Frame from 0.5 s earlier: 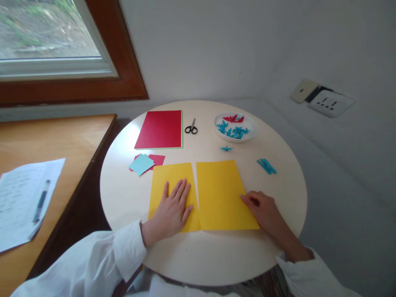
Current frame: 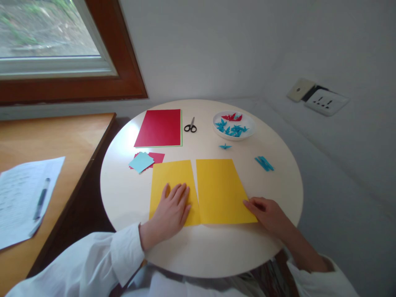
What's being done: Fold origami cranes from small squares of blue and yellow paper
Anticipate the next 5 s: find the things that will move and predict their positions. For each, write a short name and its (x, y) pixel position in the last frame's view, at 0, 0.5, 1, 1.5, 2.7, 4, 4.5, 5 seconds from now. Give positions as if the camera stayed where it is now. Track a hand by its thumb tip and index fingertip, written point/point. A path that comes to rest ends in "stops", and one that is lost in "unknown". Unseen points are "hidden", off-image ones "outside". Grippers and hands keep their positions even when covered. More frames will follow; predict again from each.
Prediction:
yellow paper half-sheet: (173, 193) (174, 194) (175, 193) (168, 162) (156, 127) stops
yellow paper half-sheet: (222, 191) (224, 190) (226, 187) (229, 188) (225, 188) (209, 185) stops
left hand: (189, 204)/(190, 190) (190, 212)/(190, 189) (193, 223)/(189, 193) (143, 153)/(144, 127) (176, 144)/(177, 128) (183, 192)/(187, 192) (187, 189)/(186, 193) (184, 188)/(184, 175)
right hand: (244, 200)/(254, 214) (247, 201)/(254, 213) (248, 201)/(255, 213) (249, 201)/(257, 213) (249, 191)/(246, 194) (243, 207)/(234, 192) (239, 186)/(242, 194) (234, 181)/(240, 190)

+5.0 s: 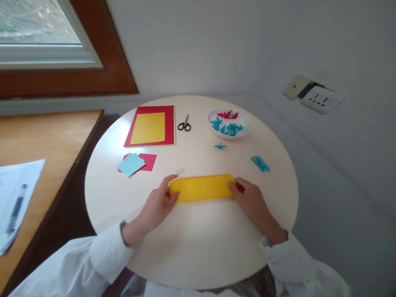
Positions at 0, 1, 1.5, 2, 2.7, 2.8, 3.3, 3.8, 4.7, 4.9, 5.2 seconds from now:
left hand: (177, 193)/(177, 178) (195, 207)/(204, 195) (205, 216)/(210, 197) stops
right hand: (229, 183)/(235, 192) (228, 182)/(232, 189) (228, 182)/(232, 189) (228, 181)/(232, 188) (228, 181)/(233, 189) (228, 181)/(233, 189) (228, 181)/(232, 188) (228, 181)/(230, 182) stops

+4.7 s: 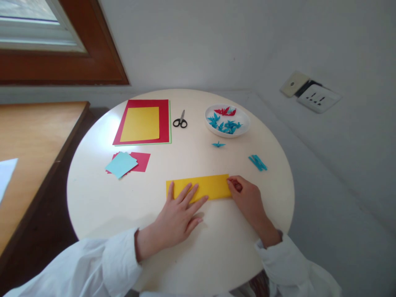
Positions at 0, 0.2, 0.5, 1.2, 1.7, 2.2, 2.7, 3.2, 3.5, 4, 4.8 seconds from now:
left hand: (200, 217)/(208, 199) (200, 217)/(208, 199) (201, 217)/(208, 199) (201, 218)/(208, 199) (201, 218)/(207, 199) (201, 219)/(208, 199) (203, 220)/(208, 199) (214, 215)/(211, 192) (215, 218)/(216, 196) (214, 219)/(218, 198) (222, 220)/(218, 194)
right hand: (229, 182)/(226, 181) (229, 182)/(226, 180) (229, 182)/(226, 181) (229, 182)/(227, 180) (230, 181)/(227, 179) (229, 182)/(227, 180) (229, 182)/(226, 180) (231, 181)/(226, 180) (231, 182)/(226, 180) (230, 182)/(226, 180) (223, 192)/(224, 179)

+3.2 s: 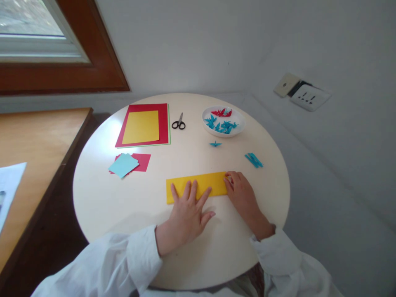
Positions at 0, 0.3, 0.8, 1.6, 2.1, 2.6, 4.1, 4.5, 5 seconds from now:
left hand: (212, 211)/(209, 189) (213, 213)/(214, 193) (213, 214)/(216, 194) (220, 215)/(216, 191) (223, 215)/(219, 193) (223, 213)/(218, 193) (172, 213)/(185, 200) (166, 215)/(178, 199) (166, 217)/(179, 199)
right hand: (228, 178)/(224, 177) (228, 179)/(224, 177) (228, 179)/(224, 177) (221, 189)/(222, 176) (234, 190)/(224, 177) (225, 191)/(224, 177) (225, 192)/(224, 178) (226, 192)/(225, 178) (184, 221)/(178, 202)

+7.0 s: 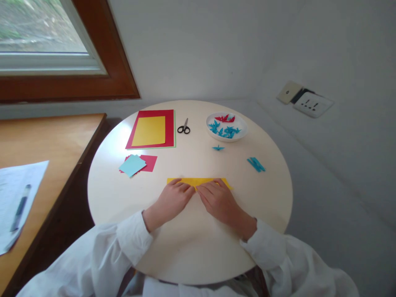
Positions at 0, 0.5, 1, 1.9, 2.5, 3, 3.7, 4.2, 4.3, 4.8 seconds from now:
yellow paper half-sheet: (197, 183) (198, 186) (198, 189) (193, 200) (196, 194) (200, 190) (199, 193) (192, 190) (190, 191) (186, 191)
left hand: (193, 192)/(191, 196) (182, 193)/(183, 196) (174, 191)/(178, 195) (188, 198)/(181, 205) (162, 196)/(159, 203) (159, 184)/(160, 179) (178, 189)/(176, 196) (168, 190)/(170, 195) stops
right hand: (201, 191)/(199, 194) (213, 190)/(214, 194) (214, 193)/(210, 179) (203, 195)/(200, 201) (219, 188)/(216, 192) (225, 185)/(219, 187) (192, 188)/(190, 192) (218, 181)/(217, 186) (229, 179)/(226, 182) (197, 186)/(193, 179)

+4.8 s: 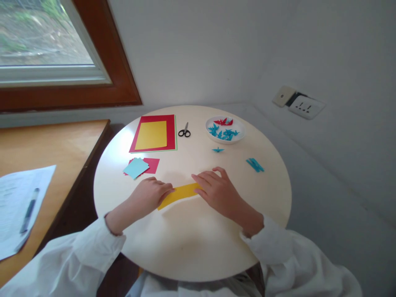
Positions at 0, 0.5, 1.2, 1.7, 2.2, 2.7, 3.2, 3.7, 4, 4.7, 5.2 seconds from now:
yellow paper half-sheet: (188, 191) (188, 200) (198, 191) (200, 187) (192, 188) (186, 186) (195, 198) (195, 206) (194, 206) (197, 205) (197, 206)
left hand: (169, 189)/(169, 195) (180, 192)/(177, 200) (153, 187)/(152, 195) (176, 189)/(178, 187) (179, 181)/(175, 190) (183, 185)/(178, 191) (171, 174)/(173, 179) (175, 176)/(175, 176) (178, 176)/(187, 171) (182, 184)/(191, 175) (187, 183)/(190, 173)
right hand: (198, 186)/(194, 180) (191, 191)/(190, 197) (211, 181)/(209, 189) (213, 179)/(210, 184) (200, 183)/(196, 172) (184, 188)/(179, 170) (199, 166)/(202, 173) (205, 175)/(207, 180) (205, 175)/(207, 178) (205, 169)/(206, 175) (205, 170)/(206, 175)

